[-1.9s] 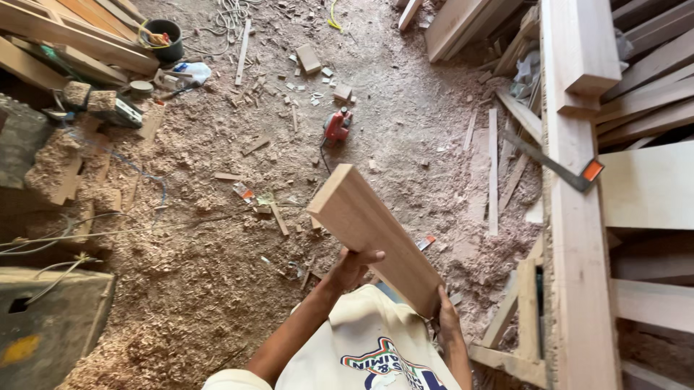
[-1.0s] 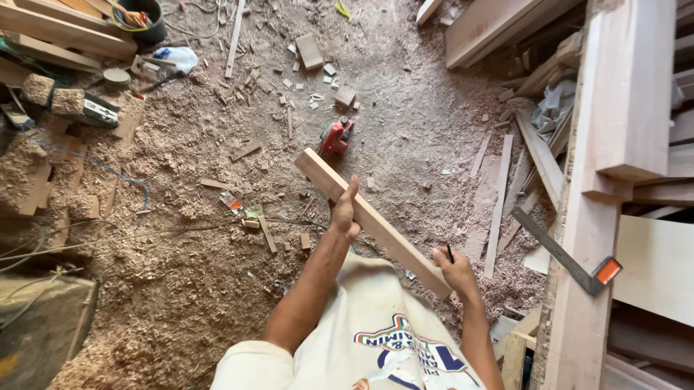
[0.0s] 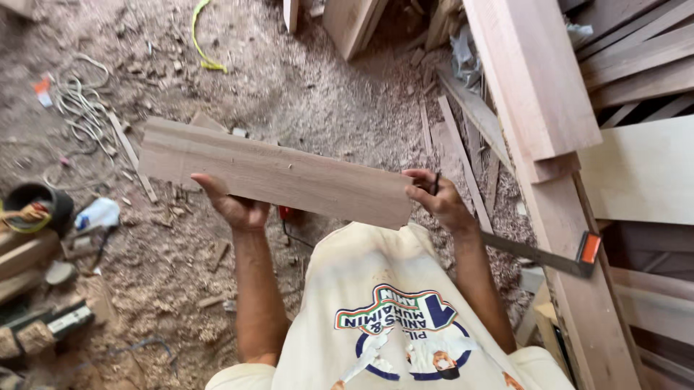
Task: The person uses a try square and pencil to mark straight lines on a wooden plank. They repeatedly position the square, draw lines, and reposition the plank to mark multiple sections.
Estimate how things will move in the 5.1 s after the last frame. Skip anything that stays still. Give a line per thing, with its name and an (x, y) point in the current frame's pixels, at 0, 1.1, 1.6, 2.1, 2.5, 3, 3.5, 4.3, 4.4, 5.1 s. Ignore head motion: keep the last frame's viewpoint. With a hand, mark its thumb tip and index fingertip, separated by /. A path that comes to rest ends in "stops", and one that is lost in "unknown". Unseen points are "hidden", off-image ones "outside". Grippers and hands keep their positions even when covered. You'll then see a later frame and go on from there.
short wooden plank: (276, 175) outside outside (551, 32) (551, 47) (548, 40) (554, 31) (555, 36) (553, 37) (550, 42)
black pencil: (436, 183) (547, 44) (532, 126) (584, 157) (553, 185) (536, 162) (555, 162) (558, 152) (553, 153) (550, 162)
left hand: (199, 180)/(218, 149) outside (564, 41)/(545, 10) (611, 77)/(583, 50) outside outside outside outside outside outside
right hand: (408, 191)/(405, 177) (526, 27)/(523, 19) (527, 98)/(527, 108) (601, 131)/(584, 145) (563, 165)/(551, 172) (537, 152)/(542, 162) (563, 148)/(562, 152) (561, 138)/(567, 146) (557, 141)/(561, 150) (553, 146)/(564, 156)

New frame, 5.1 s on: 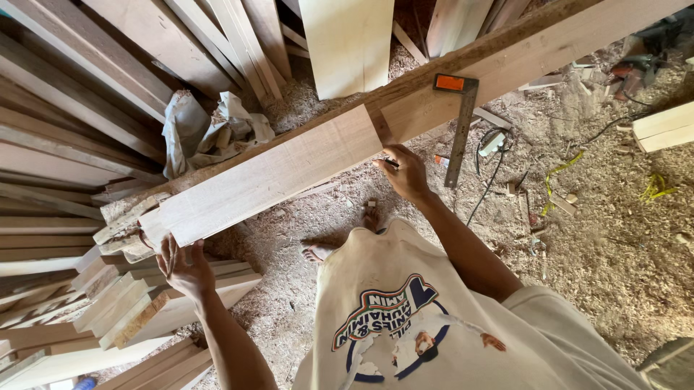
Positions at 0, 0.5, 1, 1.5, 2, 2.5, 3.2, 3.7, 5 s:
metal try square with orange handle: (465, 115) (465, 115) (465, 115) (467, 112) (448, 116) (307, 198) (346, 169) (350, 170) (352, 171)
black pencil: (390, 163) (385, 163) (383, 165) hidden hidden hidden (389, 268) (384, 270) (371, 189)
left hand: (194, 238)/(178, 238) (188, 238)/(189, 243) (188, 237)/(183, 237) (294, 266)/(270, 265) (324, 209)/(327, 212) (295, 198)/(289, 204) (343, 176)/(334, 173) (341, 182)/(337, 174) (341, 182)/(340, 172)
right hand: (374, 162)/(382, 150) (384, 158)/(378, 150) (387, 160)/(379, 146) (450, 142)/(482, 126) (438, 149)/(445, 144) (341, 219)/(354, 181) (385, 262)/(384, 266) (383, 262)/(378, 272) (378, 192)/(371, 187)

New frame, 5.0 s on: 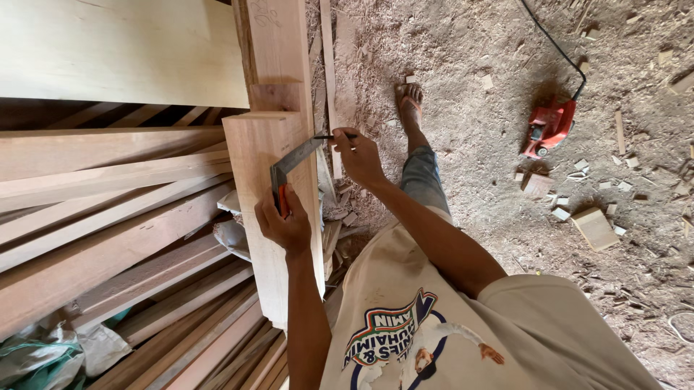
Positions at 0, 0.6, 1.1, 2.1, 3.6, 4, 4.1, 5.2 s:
metal try square with orange handle: (290, 161) (287, 162) (285, 163) (285, 153) (283, 156) (282, 158) (283, 159) (286, 129)
black pencil: (334, 136) (323, 142) (325, 139) (362, 134) (320, 140) (335, 128) (343, 125) (384, 130)
left hand: (287, 187)/(272, 186) (287, 185)/(271, 185) (286, 185)/(271, 184) (285, 179)/(271, 180) (283, 177)/(273, 182) (284, 178)/(274, 183) (284, 178)/(275, 183) (283, 155)/(268, 155)
right hand: (337, 133)/(334, 132) (323, 141)/(320, 148) (334, 129)/(321, 139) (371, 124)/(359, 131) (319, 139)/(315, 141) (343, 118)/(331, 127) (348, 116)/(339, 120) (393, 123)/(382, 128)

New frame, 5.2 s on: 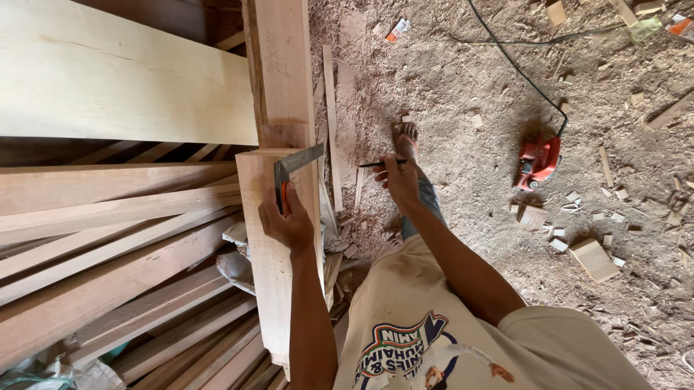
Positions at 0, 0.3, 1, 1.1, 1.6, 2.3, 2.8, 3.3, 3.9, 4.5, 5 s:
metal try square with orange handle: (293, 161) (293, 160) (293, 160) (293, 160) (292, 159) (292, 161) (324, 228) (367, 288) (386, 303) (325, 342) (304, 343)
black pencil: (382, 164) (381, 166) (367, 160) (363, 157) (336, 144) (344, 142) (386, 188) (360, 217) (366, 276) (373, 345) (359, 295)
left hand: (289, 185)/(276, 185) (289, 184)/(274, 185) (290, 185)/(275, 185) (289, 185)/(274, 185) (288, 182)/(275, 183) (287, 181)/(276, 184) (327, 234)/(322, 237) (367, 282)/(358, 289) (383, 315)/(368, 300) (344, 379)/(327, 350) (357, 322)/(344, 289)
right hand: (389, 158)/(379, 162) (388, 158)/(378, 164) (373, 153)/(364, 159) (369, 151)/(360, 157) (342, 140)/(337, 142) (355, 134)/(342, 143) (389, 180)/(383, 190) (365, 225)/(362, 219) (410, 299)/(414, 292) (344, 334)/(338, 322) (297, 332)/(292, 324)

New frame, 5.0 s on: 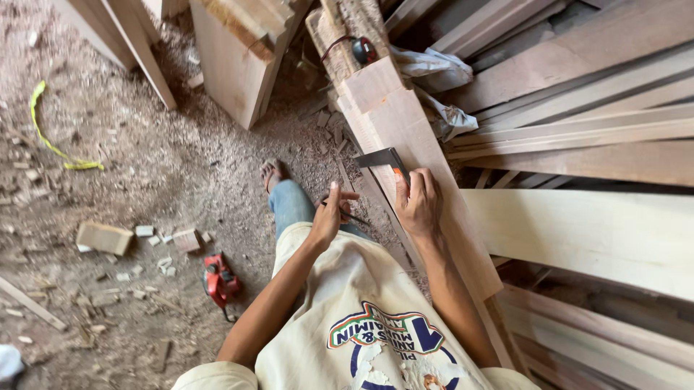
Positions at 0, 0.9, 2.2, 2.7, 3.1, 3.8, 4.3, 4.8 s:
black pencil: (345, 212) (337, 208) (368, 182) (342, 165) (349, 156) (343, 160) (358, 153) (341, 171)
left hand: (332, 185)/(358, 198) (332, 191)/(351, 203) (372, 179)/(361, 158) (355, 164)/(355, 158) (353, 151)/(358, 149) (348, 154)/(352, 152) (367, 145)/(370, 149) (346, 164)/(357, 172)

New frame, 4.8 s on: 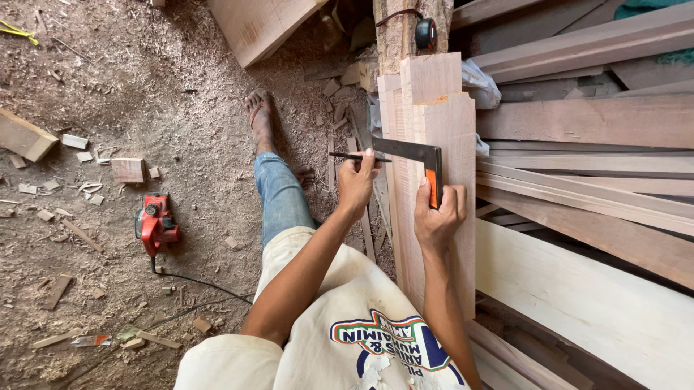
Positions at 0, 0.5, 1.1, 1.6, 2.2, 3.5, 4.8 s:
metal try square with orange handle: (419, 152) (418, 146) (423, 146) (419, 145) (419, 145) (415, 151) (416, 116)
black pencil: (360, 157) (367, 159) (390, 133) (363, 133) (365, 134) (348, 179) (354, 158)
left hand: (370, 152)/(377, 164) (374, 154)/(384, 168) (400, 134)/(407, 132) (372, 128)/(378, 132) (374, 131)/(379, 135) (361, 177)/(363, 189) (366, 154)/(368, 163)
right hand: (426, 180)/(436, 194) (424, 175)/(437, 184) (424, 175)/(435, 186) (425, 174)/(436, 186) (425, 173)/(434, 186) (425, 181)/(435, 192) (423, 145)/(434, 156)

